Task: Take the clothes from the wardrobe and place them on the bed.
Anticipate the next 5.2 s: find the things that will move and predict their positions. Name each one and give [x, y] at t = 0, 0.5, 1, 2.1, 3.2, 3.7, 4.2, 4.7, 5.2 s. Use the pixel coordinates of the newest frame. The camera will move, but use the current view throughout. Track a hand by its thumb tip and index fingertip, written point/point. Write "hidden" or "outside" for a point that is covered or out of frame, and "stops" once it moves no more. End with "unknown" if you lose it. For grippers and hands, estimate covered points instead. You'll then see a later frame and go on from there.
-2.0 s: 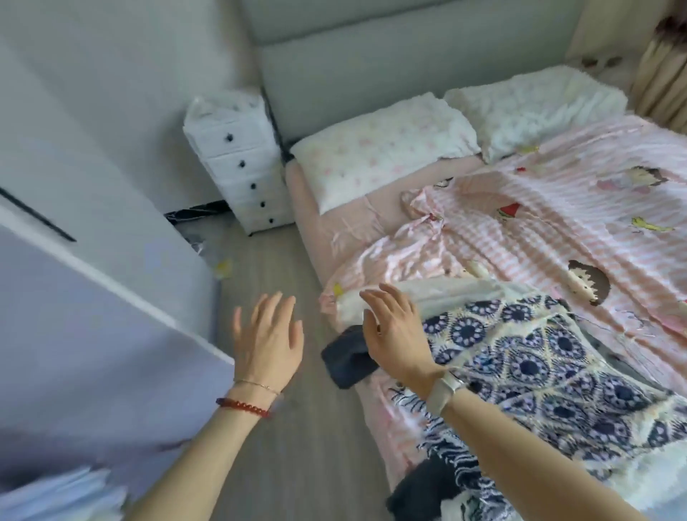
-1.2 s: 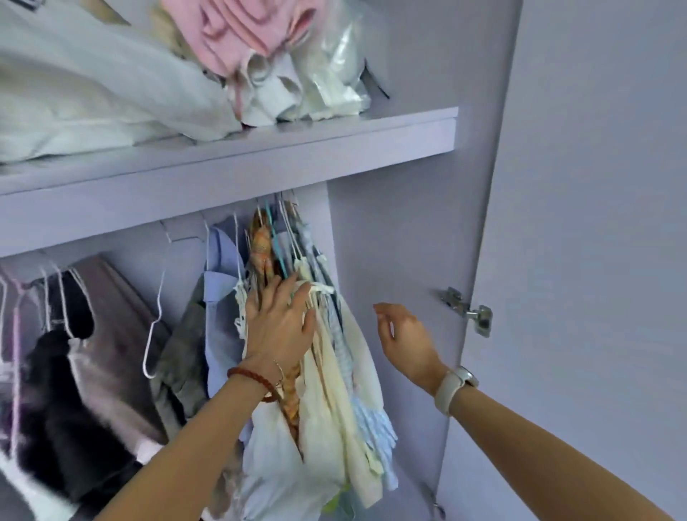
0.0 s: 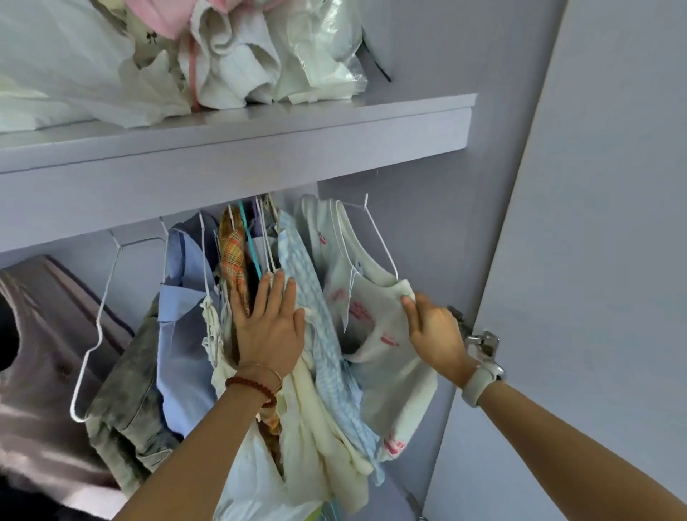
white T-shirt with pink print: [381, 344] outside outside outside outside stops
blue gingham dress: [327, 354] [327, 354] [327, 354] [327, 354] [327, 354] [327, 354] [327, 354] [327, 354] [342, 352]
left hand: [298, 309]/[287, 288] [469, 399]/[459, 371] outside unknown
right hand: [401, 293]/[408, 305] outside unknown

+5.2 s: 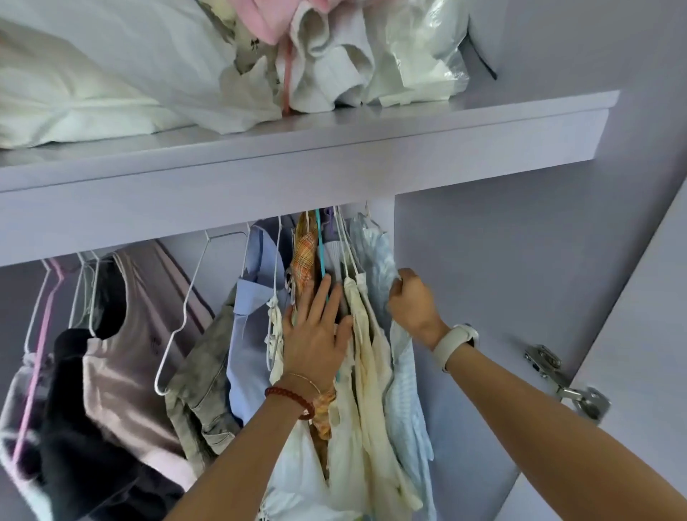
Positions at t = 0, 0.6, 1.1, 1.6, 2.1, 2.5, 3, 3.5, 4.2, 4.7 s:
blue gingham dress: [404, 376] [476, 457] outside hidden hidden hidden outside outside stops
left hand: [347, 313]/[339, 289] [458, 372]/[460, 332] unknown
right hand: [398, 278]/[393, 284] [559, 461]/[557, 460] unknown

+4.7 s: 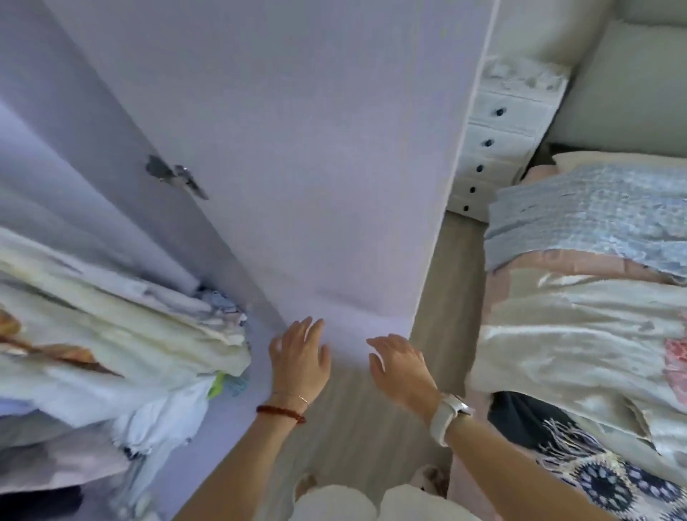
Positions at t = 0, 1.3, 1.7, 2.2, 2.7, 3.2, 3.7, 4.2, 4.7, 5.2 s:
white long-sleeve top: [140, 288] [11, 254] [0, 252] [29, 243] [206, 315] [328, 404] [567, 497] outside outside [679, 343]
left hand: [323, 345]/[322, 331] outside outside outside [169, 239]/[170, 226] [355, 317]/[337, 331] outside outside outside [669, 376]/[680, 357]
right hand: [369, 347]/[365, 330] outside outside [26, 173]/[47, 181] [263, 266]/[276, 280] [511, 417]/[517, 410] outside outside outside outside

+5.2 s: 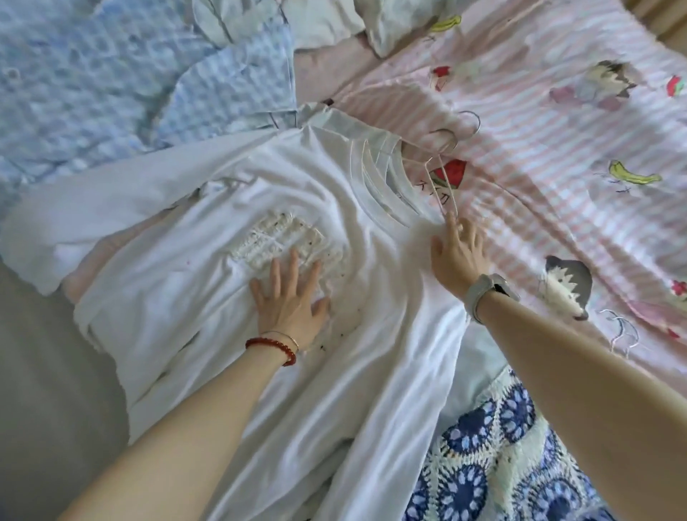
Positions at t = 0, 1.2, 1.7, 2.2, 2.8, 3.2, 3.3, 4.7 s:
white long-sleeve top: [290, 290] [262, 231] stops

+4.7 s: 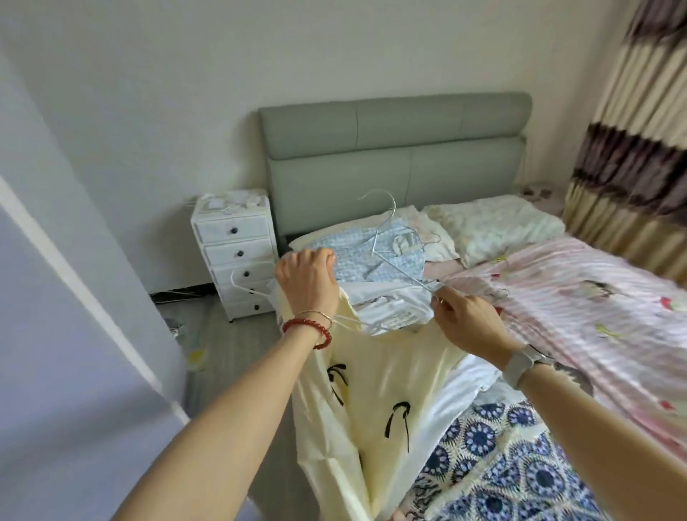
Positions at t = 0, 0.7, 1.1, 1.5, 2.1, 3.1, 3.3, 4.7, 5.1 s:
pale yellow dress with black bows: [370, 403] [316, 202] [345, 221] [346, 257] [351, 252] stops
left hand: [326, 256]/[328, 261] [342, 129]/[332, 104] [373, 207]/[370, 192] [371, 261]/[370, 250] [358, 263]/[359, 250] outside outside unknown
right hand: [438, 298]/[440, 305] [382, 132]/[378, 139] [419, 203]/[416, 205] [424, 257]/[421, 262] [405, 252]/[408, 244] [201, 520]/[188, 513] outside unknown

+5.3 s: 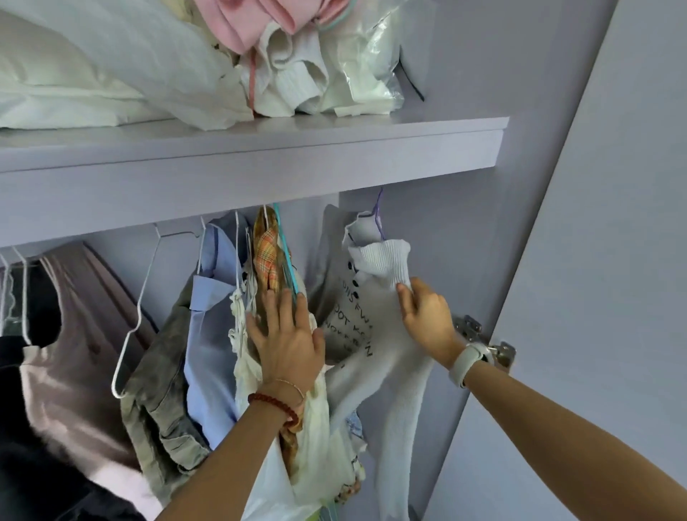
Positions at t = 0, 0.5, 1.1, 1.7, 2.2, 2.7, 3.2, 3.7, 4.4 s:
gray sweater with black lettering: [376, 338] outside outside hidden hidden outside outside outside hidden
left hand: [315, 340]/[300, 312] [487, 424]/[465, 414] unknown
right hand: [400, 283]/[406, 299] outside unknown

